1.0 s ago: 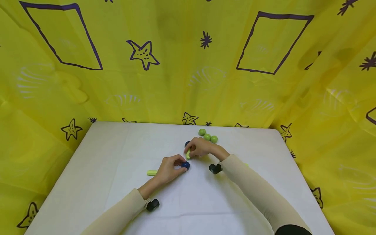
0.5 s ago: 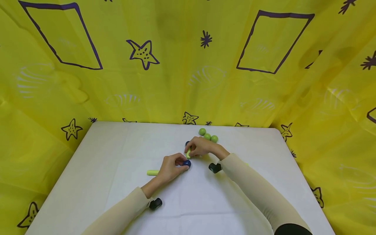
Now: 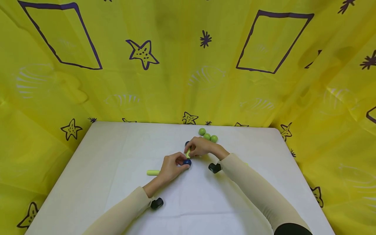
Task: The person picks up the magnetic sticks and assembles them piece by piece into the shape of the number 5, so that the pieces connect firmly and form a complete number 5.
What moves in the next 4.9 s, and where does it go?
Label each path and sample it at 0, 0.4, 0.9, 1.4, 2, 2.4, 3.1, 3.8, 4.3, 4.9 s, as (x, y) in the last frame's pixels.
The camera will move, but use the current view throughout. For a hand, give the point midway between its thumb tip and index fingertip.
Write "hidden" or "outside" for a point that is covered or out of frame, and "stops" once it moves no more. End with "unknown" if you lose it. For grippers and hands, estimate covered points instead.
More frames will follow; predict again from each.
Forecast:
pale yellow-green magnetic stick: hidden hidden hidden (241, 165) (241, 165) (241, 165) (240, 164) (240, 160) (238, 153) (227, 154)
right hand: (190, 156) (190, 156) (192, 152) (207, 151) (234, 155) (241, 161) (242, 165) (242, 160) (240, 153) (229, 155)

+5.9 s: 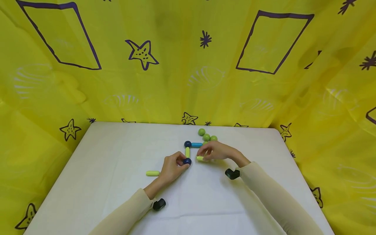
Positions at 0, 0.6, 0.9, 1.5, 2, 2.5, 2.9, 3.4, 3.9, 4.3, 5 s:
right hand: (203, 159) (200, 161) (199, 162) (200, 162) (203, 158) (214, 148) (221, 143) (220, 141) (216, 138) stops

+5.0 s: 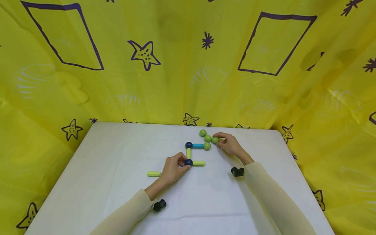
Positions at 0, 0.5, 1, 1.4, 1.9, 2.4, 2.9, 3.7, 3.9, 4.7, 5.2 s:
green magnetic ball: (215, 140) (217, 142) (221, 148) (222, 153) (218, 156) (213, 159) (211, 161) stops
right hand: (218, 141) (219, 142) (223, 149) (225, 154) (221, 157) (215, 161) (213, 162) (210, 164) (210, 164) (212, 164) (221, 164)

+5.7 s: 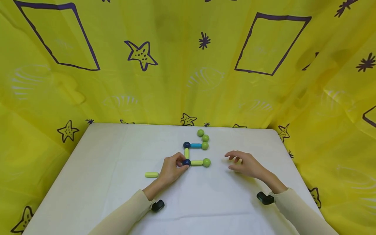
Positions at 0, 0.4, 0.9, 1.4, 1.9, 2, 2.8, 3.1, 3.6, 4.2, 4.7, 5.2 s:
pale yellow-green magnetic stick: (242, 170) (242, 170) (240, 171) (240, 170) (240, 169) (239, 169) (233, 172) (229, 173) (219, 173) (211, 173) (209, 172) (208, 172)
right hand: (231, 163) (238, 166) (241, 171) (241, 171) (241, 169) (241, 168) (235, 171) (231, 171) (220, 172) (213, 172) (211, 171) (210, 172)

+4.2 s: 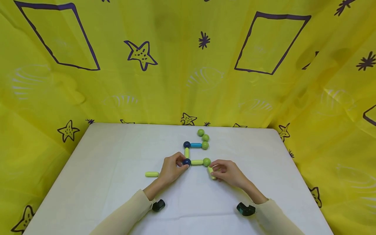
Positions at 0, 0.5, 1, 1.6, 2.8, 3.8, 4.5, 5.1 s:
right hand: (213, 172) (211, 171) (210, 171) (209, 172) (221, 159) (213, 141) (209, 138) (209, 138)

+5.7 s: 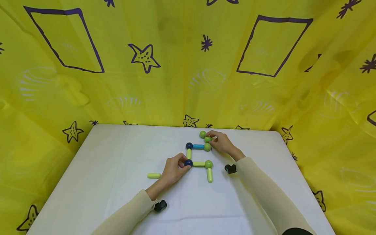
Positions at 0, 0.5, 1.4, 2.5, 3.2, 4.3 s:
dark blue magnetic ball: (189, 164) (188, 163) (190, 159) (190, 155) (191, 156) hidden
pale yellow-green magnetic stick: (199, 164) (199, 164) (200, 160) (200, 156) stops
green magnetic ball: (209, 164) (209, 164) (210, 160) (210, 156) stops
pale yellow-green magnetic stick: (210, 175) (210, 174) (211, 171) (211, 165) stops
green magnetic ball: (207, 140) (211, 138) (216, 147) (215, 173) (214, 177) (215, 178)
left hand: (192, 164) (192, 164) (193, 160) (194, 157) (194, 156) (209, 163)
right hand: (211, 139) (213, 138) (218, 148) (218, 174) (216, 178) (218, 179)

